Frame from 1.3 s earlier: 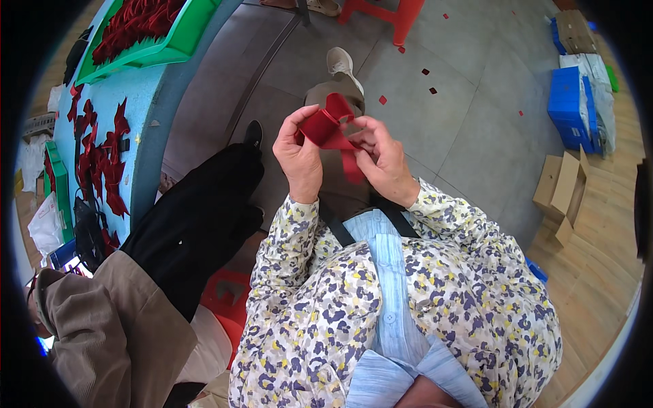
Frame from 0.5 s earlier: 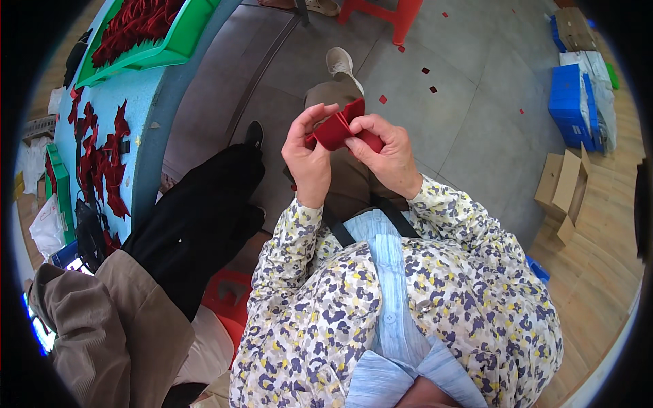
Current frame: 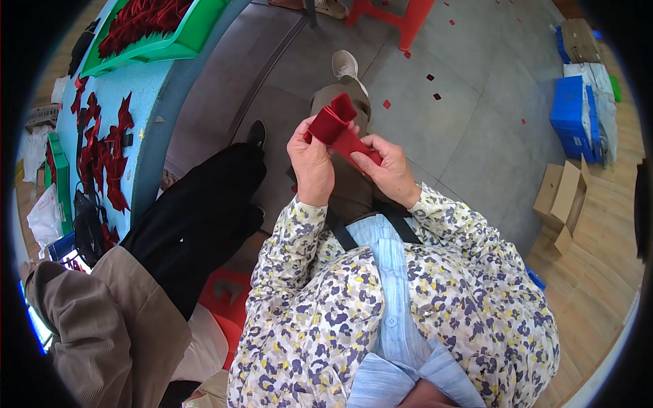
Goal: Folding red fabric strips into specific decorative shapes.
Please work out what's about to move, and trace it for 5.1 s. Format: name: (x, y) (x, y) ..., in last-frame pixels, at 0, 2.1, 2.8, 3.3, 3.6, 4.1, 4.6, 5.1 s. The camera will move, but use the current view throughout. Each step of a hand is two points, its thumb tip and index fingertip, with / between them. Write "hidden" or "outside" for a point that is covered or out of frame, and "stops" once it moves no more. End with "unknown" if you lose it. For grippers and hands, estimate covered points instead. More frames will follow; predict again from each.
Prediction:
red fabric ribbon: (338, 128) (380, 148) (388, 149) (383, 151) (360, 246) hidden hidden (443, 123)
left hand: (325, 121)/(330, 114) (396, 147)/(385, 126) (399, 152)/(392, 130) (386, 149)/(381, 127) (359, 238)/(355, 206) unknown
right hand: (355, 154)/(358, 149) (399, 148)/(388, 137) (400, 148)/(393, 142) (389, 154)/(380, 144) (375, 248)/(366, 238) unknown

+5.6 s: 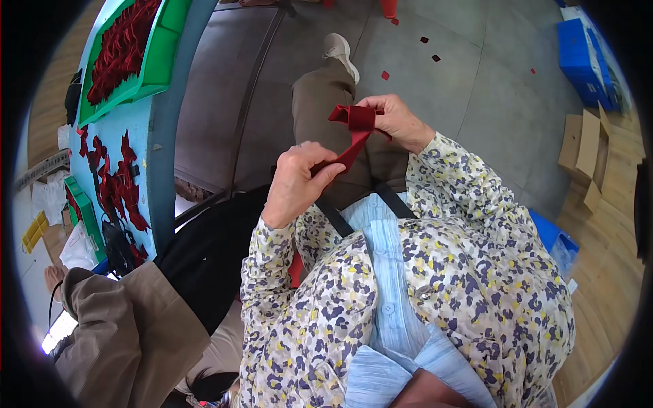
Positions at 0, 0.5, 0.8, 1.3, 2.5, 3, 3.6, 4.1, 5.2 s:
red fabric ribbon: (357, 126) (357, 138) (352, 145) (339, 138) (304, 157) (305, 160) (305, 167) (307, 167) (290, 190)
left hand: (337, 167)/(332, 160) (341, 163)/(340, 161) (343, 167)/(340, 165) (325, 168)/(328, 163) (289, 159)/(285, 155) (292, 163)/(289, 157) (296, 174)/(293, 166) (299, 175)/(297, 169) (279, 191)/(274, 179)
right hand: (355, 120)/(350, 119) (358, 127)/(353, 128) (349, 137)/(345, 139) (339, 135)/(334, 137) (306, 158)/(304, 159) (307, 162)/(306, 163) (306, 168)/(304, 167) (307, 169)/(307, 168) (287, 191)/(292, 190)

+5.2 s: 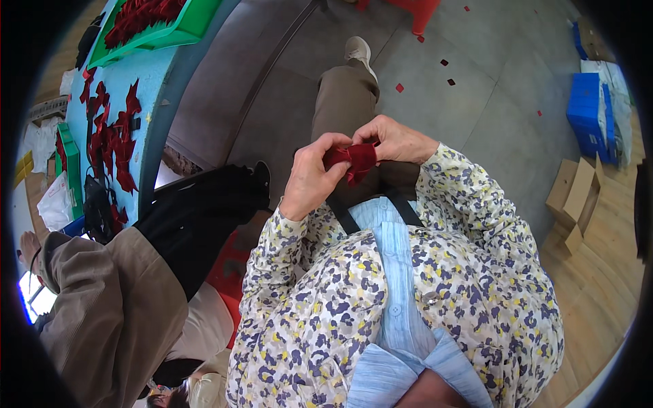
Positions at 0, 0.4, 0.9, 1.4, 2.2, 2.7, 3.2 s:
red fabric ribbon: (357, 159) (359, 160) (353, 162) (349, 165) (351, 161) (342, 161) (328, 163)
left hand: (346, 158)/(343, 144) (344, 159)/(341, 154) (331, 161)/(340, 157) (339, 167)/(342, 153) unknown
right hand: (356, 159)/(356, 161) (358, 159)/(353, 157) (358, 156)/(351, 156) (357, 159)/(349, 158) (363, 161)/(355, 155) (355, 158)/(355, 147) (343, 147)/(366, 130)

